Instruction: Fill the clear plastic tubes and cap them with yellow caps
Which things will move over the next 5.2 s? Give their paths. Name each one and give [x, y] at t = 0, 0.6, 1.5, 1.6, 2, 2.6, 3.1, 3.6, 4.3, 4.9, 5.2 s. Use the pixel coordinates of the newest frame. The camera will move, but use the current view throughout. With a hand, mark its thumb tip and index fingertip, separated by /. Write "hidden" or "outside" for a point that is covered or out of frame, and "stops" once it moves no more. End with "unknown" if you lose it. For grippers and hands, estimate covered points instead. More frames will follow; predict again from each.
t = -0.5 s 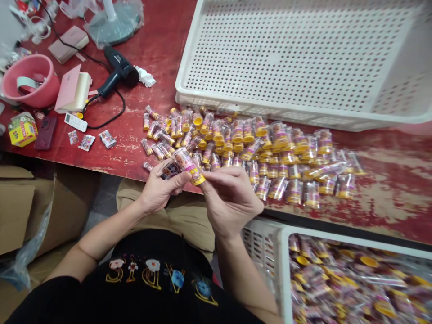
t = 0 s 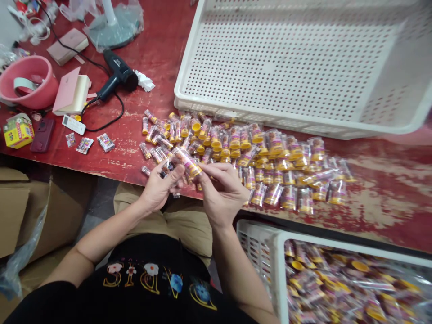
bunch of printed plastic sleeves: [169, 167] [152, 150] [156, 157] [156, 158] [162, 161] [167, 167] [160, 163] [172, 169] [173, 168] [152, 154] [148, 155]
clear tube with yellow cap: [188, 163] [192, 161] [197, 159] hidden hidden hidden hidden hidden hidden hidden hidden
clear tube with yellow cap: hidden hidden [197, 159] [199, 160] [202, 179] [194, 188] [200, 180] [199, 169] [193, 168] [189, 118] [192, 103]
left hand: [187, 165]/[183, 165] [164, 146]/[160, 156] [171, 145]/[160, 158] [172, 146]/[162, 160] [179, 150]/[166, 160] [187, 158]/[176, 164] [174, 148]/[166, 159] [194, 161]/[180, 167] [200, 171]/[184, 174] [162, 143]/[165, 147] [162, 154]/[160, 155]
right hand: [200, 170]/[201, 162] [204, 88]/[201, 88] [177, 150]/[179, 149] [182, 154]/[181, 150] [196, 185]/[202, 174] [199, 172]/[194, 167] [225, 160]/[208, 176] [220, 166]/[216, 178] [199, 180]/[203, 169] [199, 120]/[194, 115] [198, 103]/[194, 101]

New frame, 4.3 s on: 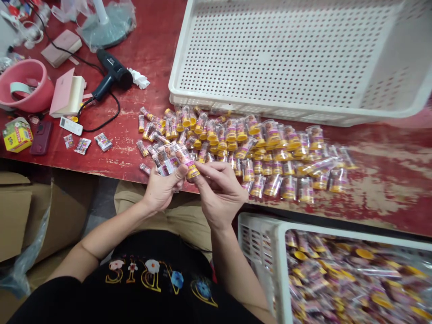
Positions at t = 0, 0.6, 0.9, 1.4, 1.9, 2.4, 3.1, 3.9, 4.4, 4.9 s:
bunch of printed plastic sleeves: [167, 163] [148, 152] [145, 153] [164, 175] [164, 170] [145, 147] [162, 168] [149, 155] [165, 159] [158, 165]
clear tube with yellow cap: [187, 163] [182, 114] [185, 99] hidden hidden hidden hidden hidden hidden hidden
clear tube with yellow cap: hidden hidden hidden hidden hidden [206, 77] [201, 144] [201, 148] [217, 147] [194, 169]
left hand: [192, 165]/[179, 169] [157, 140]/[161, 144] [158, 151]/[156, 153] [162, 171]/[167, 166] [162, 167]/[164, 170] [159, 145]/[155, 150] [169, 148]/[172, 159] [169, 147]/[163, 157] [187, 160]/[181, 160] [167, 150]/[162, 156]
right hand: [194, 174]/[197, 162] [192, 115]/[187, 111] [191, 98]/[188, 97] [207, 81]/[197, 80] [214, 103]/[208, 102] [197, 83]/[204, 86] [169, 155]/[174, 154] [183, 139]/[184, 146] [186, 155]/[188, 149] [187, 175]/[183, 161]

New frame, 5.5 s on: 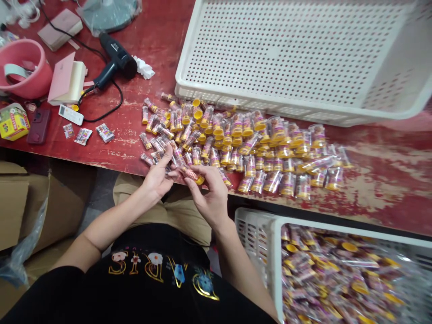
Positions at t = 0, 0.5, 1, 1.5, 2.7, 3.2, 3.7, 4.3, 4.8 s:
bunch of printed plastic sleeves: [167, 160] [179, 153] [186, 156] [190, 153] [171, 164] [172, 164] [169, 164] [146, 162] [104, 141]
clear tube with yellow cap: [191, 174] [196, 161] [196, 156] [199, 154] [190, 161] [193, 163] [189, 163] [165, 137] hidden
left hand: [178, 143]/[175, 147] [189, 146]/[180, 146] [203, 159]/[189, 155] [203, 155]/[190, 151] [191, 162]/[182, 149] [193, 162]/[185, 147] [189, 161]/[183, 150] [154, 164]/[152, 154] [116, 144]/[113, 137]
right hand: [190, 179]/[191, 168] [201, 177]/[199, 155] [205, 168]/[201, 157] [204, 162]/[201, 152] [197, 173]/[196, 163] [199, 175]/[201, 162] [195, 175]/[195, 163] [170, 149]/[165, 141] [181, 183]/[175, 173]

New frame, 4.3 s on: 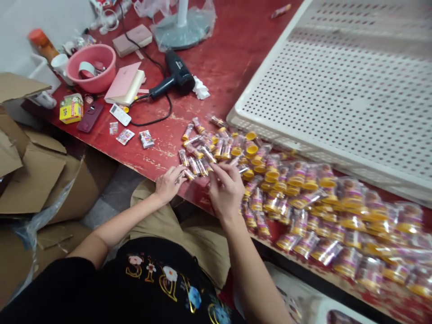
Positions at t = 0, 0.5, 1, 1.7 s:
bunch of printed plastic sleeves: [179, 176] [144, 143] [119, 126] [138, 127]
left hand: [186, 180]/[186, 169] [152, 148]/[151, 141] [130, 126]/[129, 122] [226, 89]/[220, 72]
right hand: [212, 172]/[208, 163] [212, 210]/[210, 199] [207, 222]/[203, 208] [416, 303]/[428, 289]

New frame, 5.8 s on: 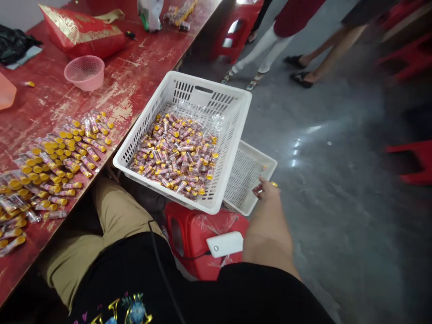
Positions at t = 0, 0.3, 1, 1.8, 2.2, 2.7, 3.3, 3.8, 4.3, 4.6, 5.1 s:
clear tube with yellow cap: hidden [187, 129] [15, 257] [36, 249] [3, 263] [36, 212] [23, 203] [33, 217] [33, 218] [29, 233] [22, 233]
single printed plastic sleeve: hidden hidden hidden outside outside [18, 227] [9, 227] [15, 230] [14, 231] stops

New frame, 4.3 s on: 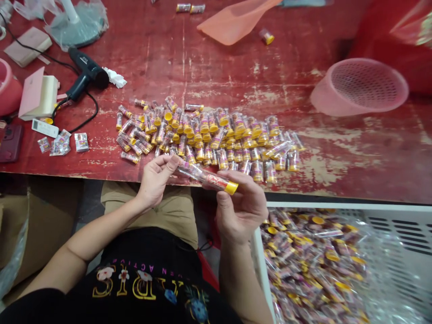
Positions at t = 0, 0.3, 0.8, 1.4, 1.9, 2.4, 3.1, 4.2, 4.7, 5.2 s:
dark blue heat gun: [86, 71] [86, 71] [86, 71] [86, 71] [86, 71] [86, 71] [44, 25] [190, 183] [153, 195] [142, 192]
clear tube with yellow cap: [217, 182] [196, 185] [188, 176] [187, 173] [204, 133] [211, 163] hidden hidden hidden hidden
single printed plastic sleeve: [187, 167] [180, 167] [182, 167] [183, 168] [202, 131] [210, 162] hidden hidden hidden hidden
left hand: [183, 159]/[178, 165] [182, 162]/[177, 154] [183, 167]/[184, 158] [189, 173]/[185, 154] [176, 159]/[174, 150] [83, 119]/[82, 118] [56, 72]/[49, 76] [103, 165]/[113, 158] [81, 168]/[95, 151] [117, 153]/[114, 136]
right hand: [217, 192]/[226, 177] [201, 196]/[200, 183] [193, 186]/[191, 171] [194, 181]/[196, 174] [210, 140]/[209, 135] [199, 159]/[200, 149] [177, 152]/[175, 136] [152, 192]/[157, 177] [116, 204]/[129, 190] [105, 201]/[126, 181]

